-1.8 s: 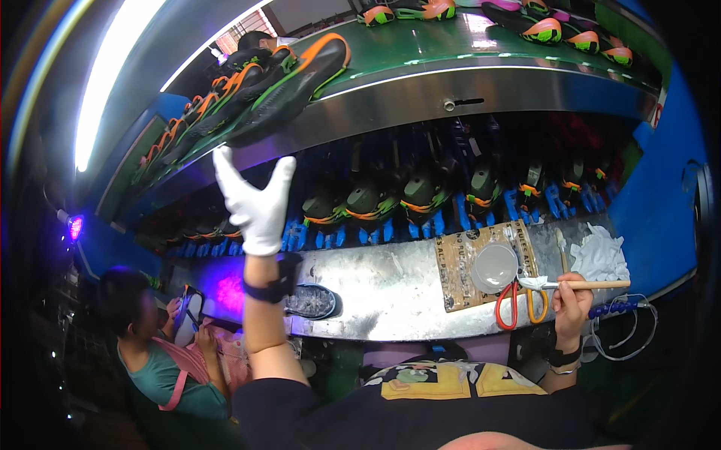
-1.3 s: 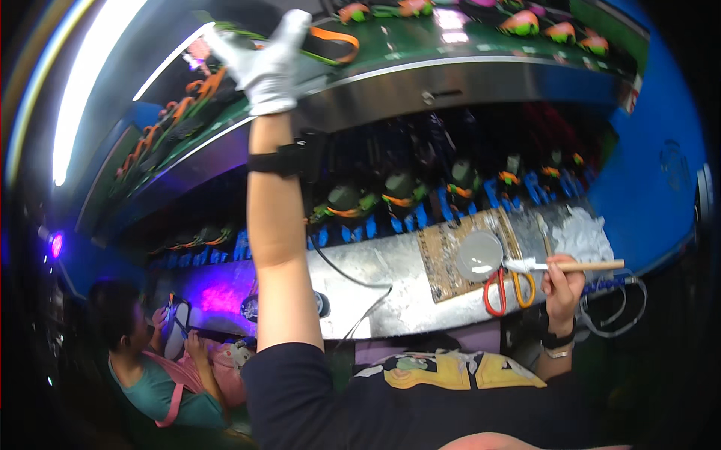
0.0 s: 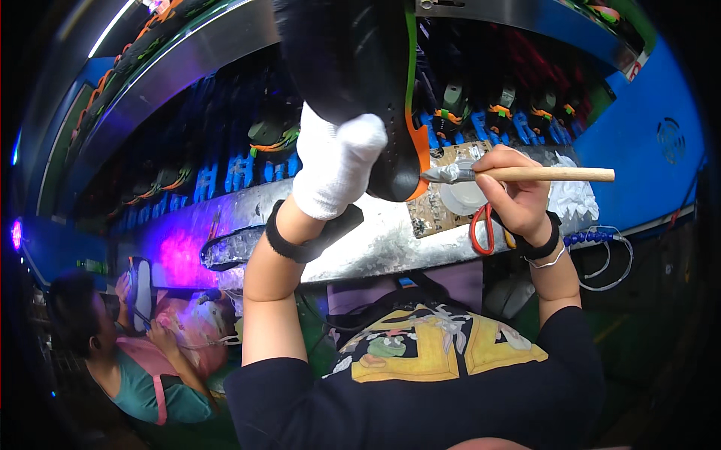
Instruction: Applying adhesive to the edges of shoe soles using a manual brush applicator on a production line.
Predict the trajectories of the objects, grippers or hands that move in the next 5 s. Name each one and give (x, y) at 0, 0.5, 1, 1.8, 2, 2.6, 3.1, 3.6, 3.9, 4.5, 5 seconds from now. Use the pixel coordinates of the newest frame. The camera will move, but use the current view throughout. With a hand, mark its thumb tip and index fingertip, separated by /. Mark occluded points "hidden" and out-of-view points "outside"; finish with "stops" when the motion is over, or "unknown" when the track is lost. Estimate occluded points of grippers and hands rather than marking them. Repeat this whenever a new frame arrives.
wooden-handled glue brush: (520, 173) (502, 193) (508, 184) (505, 198) (513, 178) (545, 164) (595, 277) (584, 240) (575, 235) (570, 217) (523, 185)
black sole with orange and green trim: (366, 84) (361, 97) (402, 157) (410, 158) (416, 163) (432, 156) outside outside outside outside hidden
black sole with orange and green trim: outside outside outside outside outside outside outside outside outside outside (325, 205)
left hand: (358, 123)/(361, 57) (387, 127)/(348, 58) (393, 104)/(395, 88) (402, 114)/(402, 105) (411, 119)/(407, 110) (429, 120)/(444, 115) outside outside outside outside (291, 185)/(349, 156)
right hand: (481, 183)/(479, 173) (470, 207)/(466, 197) (469, 193)/(467, 186) (465, 191)/(464, 187) (474, 167)/(472, 159) (516, 143)/(517, 134) (587, 261)/(591, 253) (571, 229)/(572, 221) (558, 225)/(559, 218) (542, 205)/(543, 197) (495, 188)/(495, 185)

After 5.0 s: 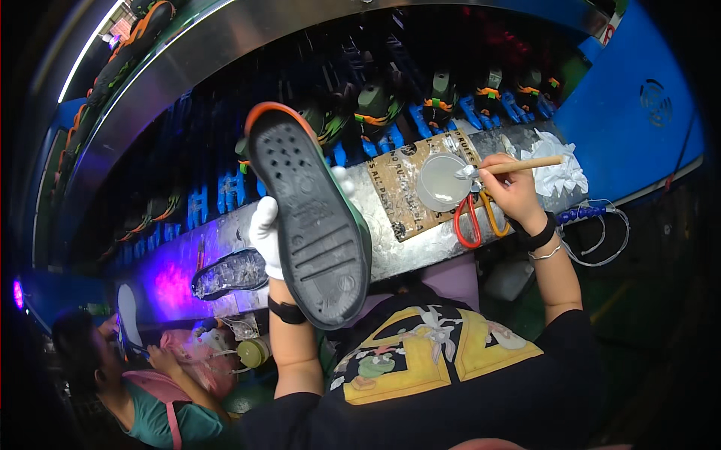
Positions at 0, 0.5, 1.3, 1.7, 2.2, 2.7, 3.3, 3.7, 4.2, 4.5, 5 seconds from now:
wooden-handled glue brush: (510, 166) (500, 167) (478, 165) (475, 165) (476, 185) (466, 182) (484, 241) (508, 224) (527, 218) (537, 222) (523, 202)
black sole with orange and green trim: (310, 214) (334, 240) (371, 284) (368, 285) (378, 279) (384, 265) (371, 246) (368, 238) outside outside outside
left hand: (271, 199)/(327, 161) (307, 231)/(326, 223) (358, 243)/(369, 232) (364, 231)/(370, 217) (361, 232)/(365, 216) (368, 216)/(378, 200) (354, 195)/(353, 163) (342, 194)/(344, 158) unknown
right hand: (482, 173)/(482, 170) (477, 175)/(477, 172) (443, 177)/(439, 170) (438, 176)/(436, 171) (442, 206)/(438, 201) (425, 188)/(424, 181) (433, 257)/(431, 255) (467, 246)/(464, 240) (507, 224)/(504, 216) (517, 223)/(514, 215) (503, 206)/(501, 200)

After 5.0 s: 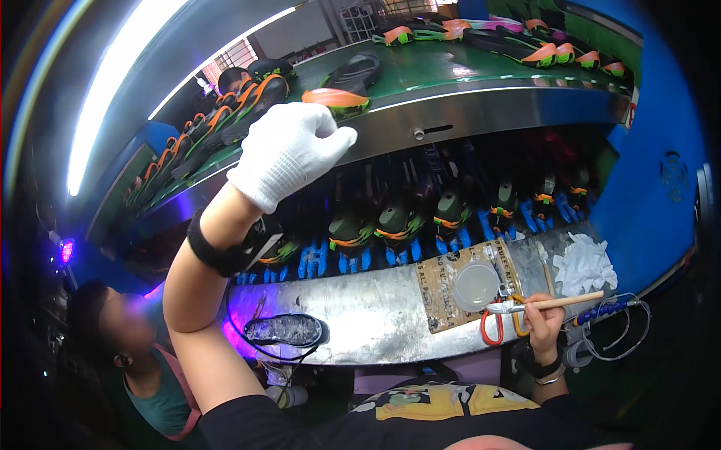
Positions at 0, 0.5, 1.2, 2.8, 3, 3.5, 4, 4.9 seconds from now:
wooden-handled glue brush: (545, 303) (577, 294) (559, 310) (528, 276) (519, 292) (487, 306) (499, 282) (503, 251)
black sole with orange and green trim: (345, 85) (378, 36) (358, 41) stops
black sole with orange and green trim: (255, 109) (254, 114) (252, 122) (356, 286) (356, 255) (376, 231) (407, 244) (429, 260)
left hand: (340, 134)/(321, 136) (375, 59)/(360, 54) (231, 175)/(207, 154) (312, 277)/(359, 259) (325, 271)/(360, 231) (385, 289)/(360, 206) (396, 244)/(400, 215) (424, 262)/(420, 233)
right hand: (528, 306)/(528, 301) (559, 291)/(559, 292) (542, 311)/(542, 309) (502, 281)/(502, 279) (494, 299)/(491, 291) (453, 314)/(451, 310) (468, 292)/(466, 288) (466, 242)/(467, 238)

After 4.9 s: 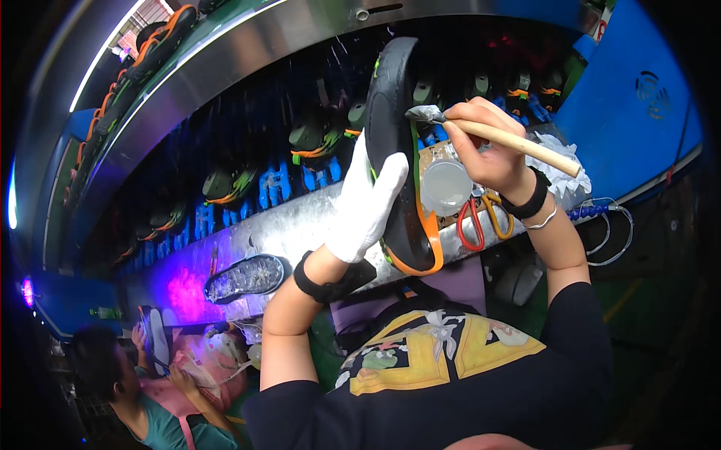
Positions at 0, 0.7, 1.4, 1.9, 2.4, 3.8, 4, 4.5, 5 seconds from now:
wooden-handled glue brush: (496, 135) (579, 234) (547, 200) (547, 200) (554, 193) (488, 180) (480, 196) (483, 173) (474, 186)
black sole with orange and green trim: (400, 157) outside outside outside hidden hidden hidden hidden hidden
black sole with orange and green trim: (161, 45) (161, 45) (165, 39) (153, 58) (182, 115) (290, 105) (295, 108) (333, 133) (354, 130)
left hand: (400, 156)/(387, 125) outside (141, 82)/(145, 62) (185, 67)/(120, 84) (106, 171)/(127, 101) (242, 158)/(302, 99) (253, 148)/(305, 98) (293, 126)/(341, 93) (324, 117)/(362, 106)
right hand: (449, 127)/(450, 121) (563, 226)/(565, 216) (529, 201)/(530, 191) (528, 199)/(528, 190) (524, 193)/(524, 186) (448, 190)/(443, 180) (436, 204)/(433, 196) (440, 185)/(440, 180) (434, 197)/(433, 194)

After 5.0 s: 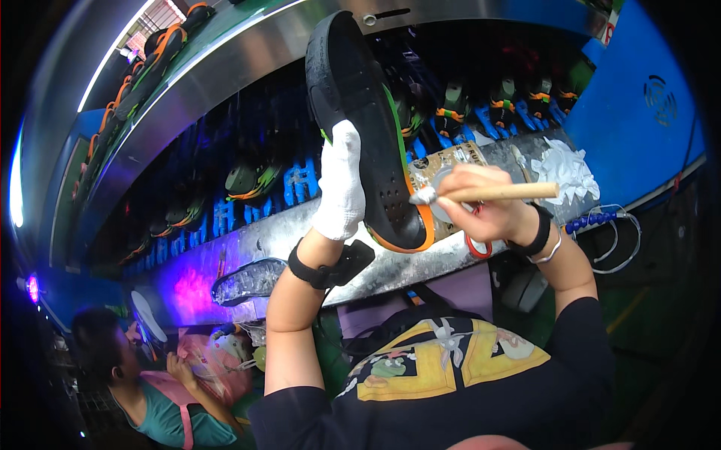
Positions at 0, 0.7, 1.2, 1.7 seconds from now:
wooden-handled glue brush: (487, 192) (508, 133) (488, 230) (597, 236)
black sole with orange and green trim: (370, 135) (406, 152) (393, 136) (344, 5)
left hand: (341, 122)/(378, 111) (394, 131)/(403, 116) (380, 109)/(377, 103) outside
right hand: (447, 202)/(446, 199) (457, 118)/(461, 111) (453, 225)/(455, 221) (584, 234)/(582, 226)

